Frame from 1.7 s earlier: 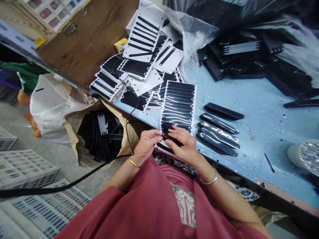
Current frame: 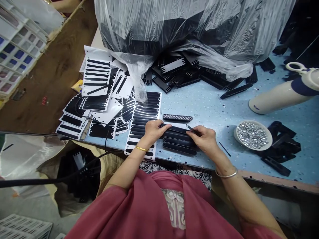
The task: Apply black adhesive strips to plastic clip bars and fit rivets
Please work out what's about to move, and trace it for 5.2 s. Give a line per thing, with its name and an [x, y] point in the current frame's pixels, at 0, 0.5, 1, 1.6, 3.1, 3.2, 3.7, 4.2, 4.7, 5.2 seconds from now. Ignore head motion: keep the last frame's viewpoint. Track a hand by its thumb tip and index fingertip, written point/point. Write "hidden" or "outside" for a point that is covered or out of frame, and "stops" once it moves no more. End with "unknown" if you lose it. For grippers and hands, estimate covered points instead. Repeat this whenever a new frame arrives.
black adhesive strip: [191, 128] [192, 129] [193, 129] [192, 127] [178, 115] [182, 115] [190, 108] [189, 114] [174, 117] [174, 117]
left hand: [170, 125]/[164, 128] [165, 123]/[167, 125] [163, 122]/[161, 130] [163, 125]/[162, 130] [166, 111]/[163, 114] [167, 112]/[165, 115] [161, 107]/[160, 110] [166, 119]/[166, 112] [165, 119]/[166, 115] [164, 120]/[166, 116]
right hand: [187, 131]/[190, 133] [187, 131]/[190, 134] [187, 132]/[190, 134] [187, 131]/[190, 132] [192, 108]/[192, 106] [185, 116]/[184, 114] [194, 113]/[194, 113] [192, 117]/[192, 115] [181, 119]/[180, 118] [180, 119]/[178, 120]

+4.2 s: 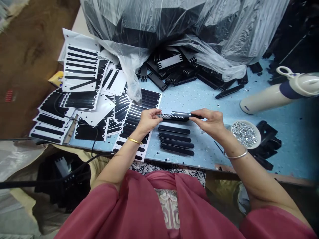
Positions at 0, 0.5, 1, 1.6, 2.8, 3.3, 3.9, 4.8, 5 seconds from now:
black adhesive strip: [186, 114] [171, 116] stops
right hand: [190, 117]/[189, 115] [179, 119]/[177, 118] [177, 119]/[176, 119] [177, 119]/[176, 120] [177, 119]/[176, 119] [177, 119]/[176, 119] [177, 119]/[177, 118] [178, 119]/[178, 116] [178, 119]/[178, 116]

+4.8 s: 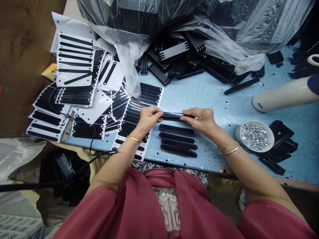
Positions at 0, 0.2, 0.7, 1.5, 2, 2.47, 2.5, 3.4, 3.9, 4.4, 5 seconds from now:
black adhesive strip: [172, 115] [173, 115] [173, 114] [174, 115] [177, 115] [179, 119] [180, 119] hidden hidden hidden hidden
black plastic clip bar: [172, 117] [172, 117] [173, 116] [174, 117] [177, 117] [178, 121] [179, 121] [182, 122] [182, 131] [184, 130] [184, 129]
left hand: [164, 113]/[164, 115] [164, 113]/[164, 115] [164, 113]/[164, 115] [164, 113]/[164, 114] [165, 113]/[163, 114] [172, 115]/[164, 117] [174, 116]/[164, 117] [167, 121]/[171, 113] [174, 132]/[178, 122] [174, 135]/[181, 126] [177, 141]/[181, 129]
right hand: [181, 118]/[181, 115] [181, 118]/[181, 114] [182, 118]/[180, 115] [184, 118]/[182, 113] [193, 113]/[193, 114] [189, 116]/[192, 125] [188, 117]/[192, 126] [201, 117]/[197, 112] [187, 133]/[189, 125] [193, 132]/[186, 125] [189, 134]/[187, 126]

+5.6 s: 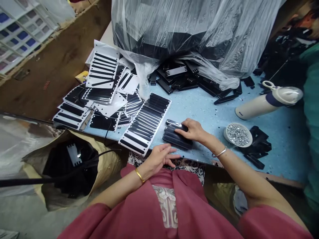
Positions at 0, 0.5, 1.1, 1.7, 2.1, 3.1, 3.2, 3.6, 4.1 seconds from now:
black plastic clip bar: [176, 125] [191, 129] [190, 126] [187, 129] [184, 127] hidden hidden hidden hidden
bunch of black plastic clip bars: [177, 137] [181, 132] [178, 133] [177, 135] [174, 132] [72, 164] [84, 163] [85, 165] [75, 168]
left hand: [174, 146]/[175, 148] [179, 138]/[177, 129] [177, 135]/[173, 126] [174, 133]/[175, 134] [181, 132]/[176, 130] [67, 178]/[67, 169] [76, 175]/[76, 163] [64, 180]/[68, 178] [57, 169]/[54, 160]
right hand: [176, 129]/[181, 127] [183, 130]/[190, 129] [180, 135]/[184, 129] [178, 136]/[182, 133] [174, 135]/[178, 132] [67, 180]/[74, 178] [75, 172]/[81, 172] [86, 163]/[93, 165] [67, 176]/[72, 177]

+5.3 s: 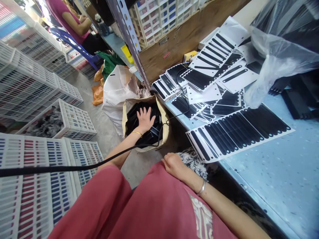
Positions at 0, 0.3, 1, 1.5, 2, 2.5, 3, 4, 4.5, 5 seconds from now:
white sheet of black adhesive strips: [238, 132] [238, 132] [238, 132] [238, 132] [209, 132] [205, 123] stops
left hand: [153, 116]/[149, 108] [147, 128]/[145, 118] [157, 138]/[160, 129] [194, 159]/[209, 158] [284, 132]/[280, 133] [304, 147]/[311, 148] outside [315, 151]/outside outside outside
right hand: [163, 160]/[166, 163] [168, 161]/[170, 165] [188, 171]/[190, 177] [304, 164]/[299, 160] outside outside outside unknown

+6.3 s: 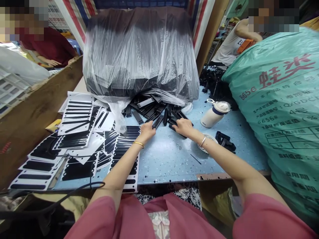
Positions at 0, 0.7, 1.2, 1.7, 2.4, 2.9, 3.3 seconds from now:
black plastic clip bar: [158, 121] [158, 126] [157, 136] [164, 145] [164, 144] stops
black plastic clip bar: hidden [170, 110] [171, 147] [165, 152] [168, 153] [168, 153] [168, 163]
left hand: [154, 128]/[154, 124] [154, 132]/[153, 131] [152, 143]/[151, 139] [155, 147]/[159, 142] [156, 145]/[156, 142] [155, 151]/[154, 147] [158, 157]/[158, 159]
right hand: [173, 126]/[176, 125] [170, 116]/[173, 120] [175, 152]/[176, 151] [172, 157]/[171, 152] [170, 146]/[172, 142] [181, 148]/[178, 145] [177, 158]/[177, 157]

